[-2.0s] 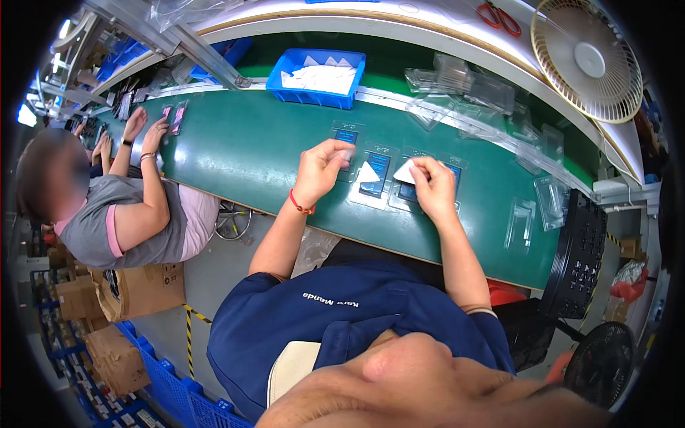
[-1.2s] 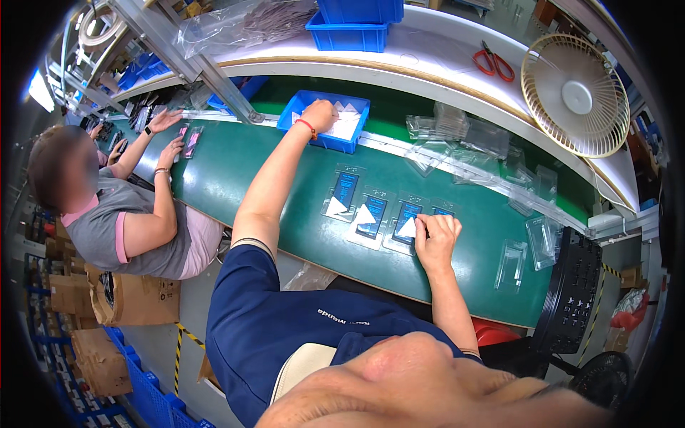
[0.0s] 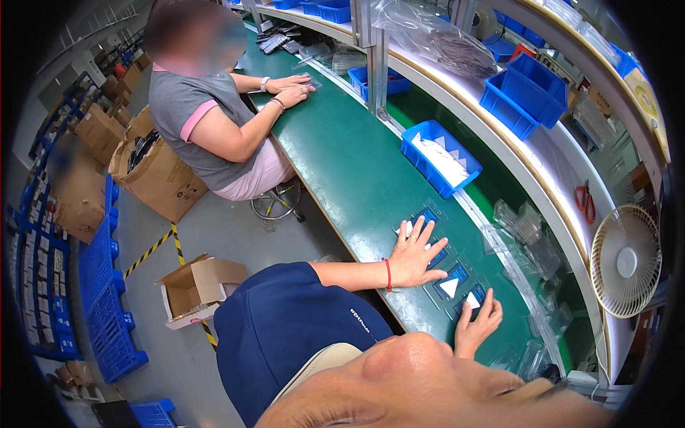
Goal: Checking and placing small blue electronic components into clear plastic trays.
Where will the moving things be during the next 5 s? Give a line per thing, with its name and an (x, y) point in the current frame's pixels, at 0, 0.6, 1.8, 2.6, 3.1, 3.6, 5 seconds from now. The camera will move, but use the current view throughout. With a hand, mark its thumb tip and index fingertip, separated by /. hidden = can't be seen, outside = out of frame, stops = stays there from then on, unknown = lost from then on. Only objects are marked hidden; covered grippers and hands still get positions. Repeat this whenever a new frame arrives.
clear tray with blue battery: (422, 224) (342, 142) (345, 137) hidden hidden hidden hidden
clear tray with blue battery: (432, 254) (359, 162) (356, 149) hidden hidden hidden hidden
clear tray with blue battery: (453, 284) (376, 178) (368, 162) hidden hidden hidden hidden
clear tray with blue battery: (473, 301) (396, 194) (381, 174) hidden hidden hidden hidden
white triangular piece: (406, 229) (331, 147) (335, 139) hidden hidden hidden hidden
white triangular piece: (449, 287) (374, 186) (365, 162) hidden hidden hidden hidden
white triangular piece: (472, 301) (393, 195) (379, 174) hidden hidden hidden hidden
black compartment tray: hidden hidden (533, 427) outside outside outside outside
clear plastic tray: (496, 367) (496, 367) (496, 367) (496, 367) (496, 367) (496, 368) (482, 307)
clear plastic tray: (530, 362) (530, 362) (530, 362) (530, 362) (530, 362) (532, 357) (504, 324)
left hand: (443, 277)/(445, 242) (363, 179)/(361, 153) (434, 304)/(446, 301) (435, 292)/(440, 291) (436, 293)/(442, 292) (458, 373)/(476, 373) (462, 297)/(471, 290)
right hand: (462, 306)/(489, 290) (366, 209)/(386, 181) (508, 422)/(521, 421) outside outside (508, 363)/(534, 360) (511, 353)/(524, 361)

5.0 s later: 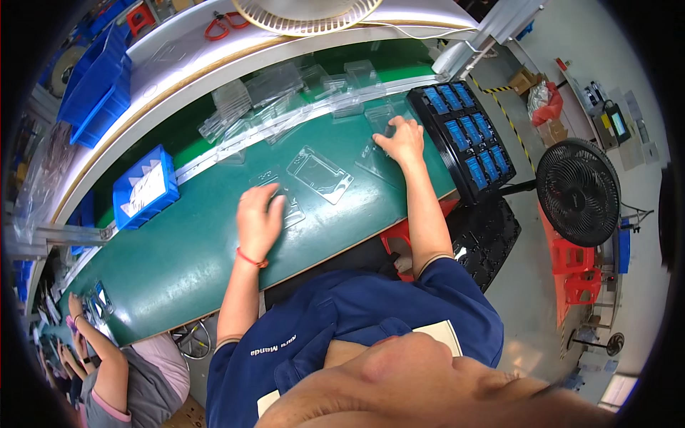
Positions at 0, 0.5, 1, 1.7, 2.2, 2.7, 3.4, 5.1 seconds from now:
clear plastic tray: (382, 121) (349, 146) (340, 167) (354, 174) (303, 210) (267, 222) (203, 254) (235, 213)
clear plastic tray: (382, 121) (350, 146) (340, 167) (354, 174) (304, 210) (270, 218) (216, 227) (246, 216)
left hand: (282, 200)/(278, 187) (307, 179)/(297, 160) (296, 180)/(300, 169) (280, 181)/(283, 176) (276, 203)/(280, 210) (256, 200)/(265, 200) (178, 255)/(183, 255) (290, 255)/(256, 213)
right hand: (378, 139)/(395, 124) (361, 162)/(356, 122) (337, 195)/(309, 174) (320, 185)/(316, 174) (305, 247)/(297, 246) (278, 244)/(279, 232) (214, 240)/(209, 202) (418, 156)/(427, 144)

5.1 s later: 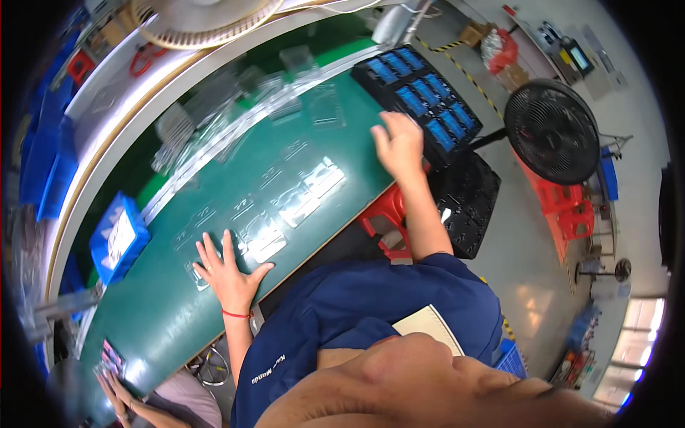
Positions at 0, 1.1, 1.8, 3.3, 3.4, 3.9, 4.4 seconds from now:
clear plastic tray: (219, 235) (237, 215) stops
blue battery: hidden hidden hidden hidden hidden (247, 234) (221, 248)
left hand: (272, 262)/(229, 229) (259, 241)/(243, 229) (251, 241)/(241, 234) (248, 242)/(245, 239) (262, 240)/(258, 234) (261, 245)/(251, 223) (231, 272)/(217, 255)
right hand: (379, 132)/(385, 118) (453, 132)/(459, 117) (427, 96)/(433, 81) (415, 93)/(427, 80) (394, 93)/(403, 80) (250, 231)/(234, 214) (219, 237)/(206, 222)

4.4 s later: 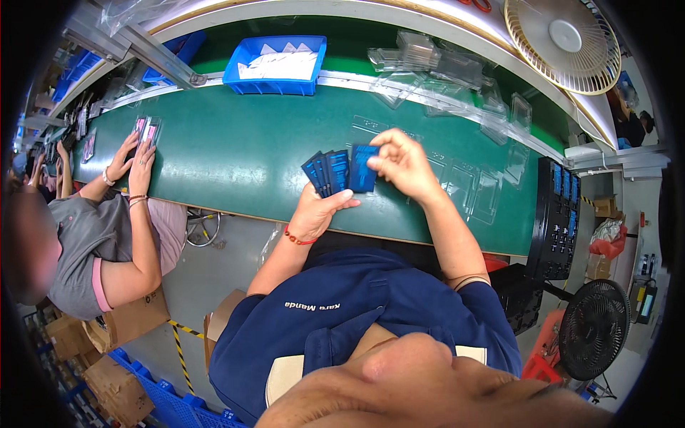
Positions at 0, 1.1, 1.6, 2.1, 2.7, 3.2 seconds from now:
blue battery: (364, 168) (366, 151) stops
blue battery: (338, 172) (412, 156) (401, 161) stops
blue battery: (326, 174) (369, 185) (382, 186) (432, 181) stops
blue battery: (320, 175) (357, 186) (364, 190) (400, 199) (459, 197) (461, 190)
blue battery: (314, 178) (347, 187) (351, 190) (386, 196) (410, 202) (428, 205)
left hand: (350, 192)/(348, 168) (375, 201)/(377, 181) (382, 205)/(383, 187) (404, 218)/(409, 194) (422, 223)/(427, 207) (434, 224)/(434, 192)
right hand: (371, 159)/(371, 138) (409, 162)/(412, 136) (402, 176)/(407, 149) (434, 183)/(438, 163) (458, 199)/(469, 176) (454, 202)/(466, 181)

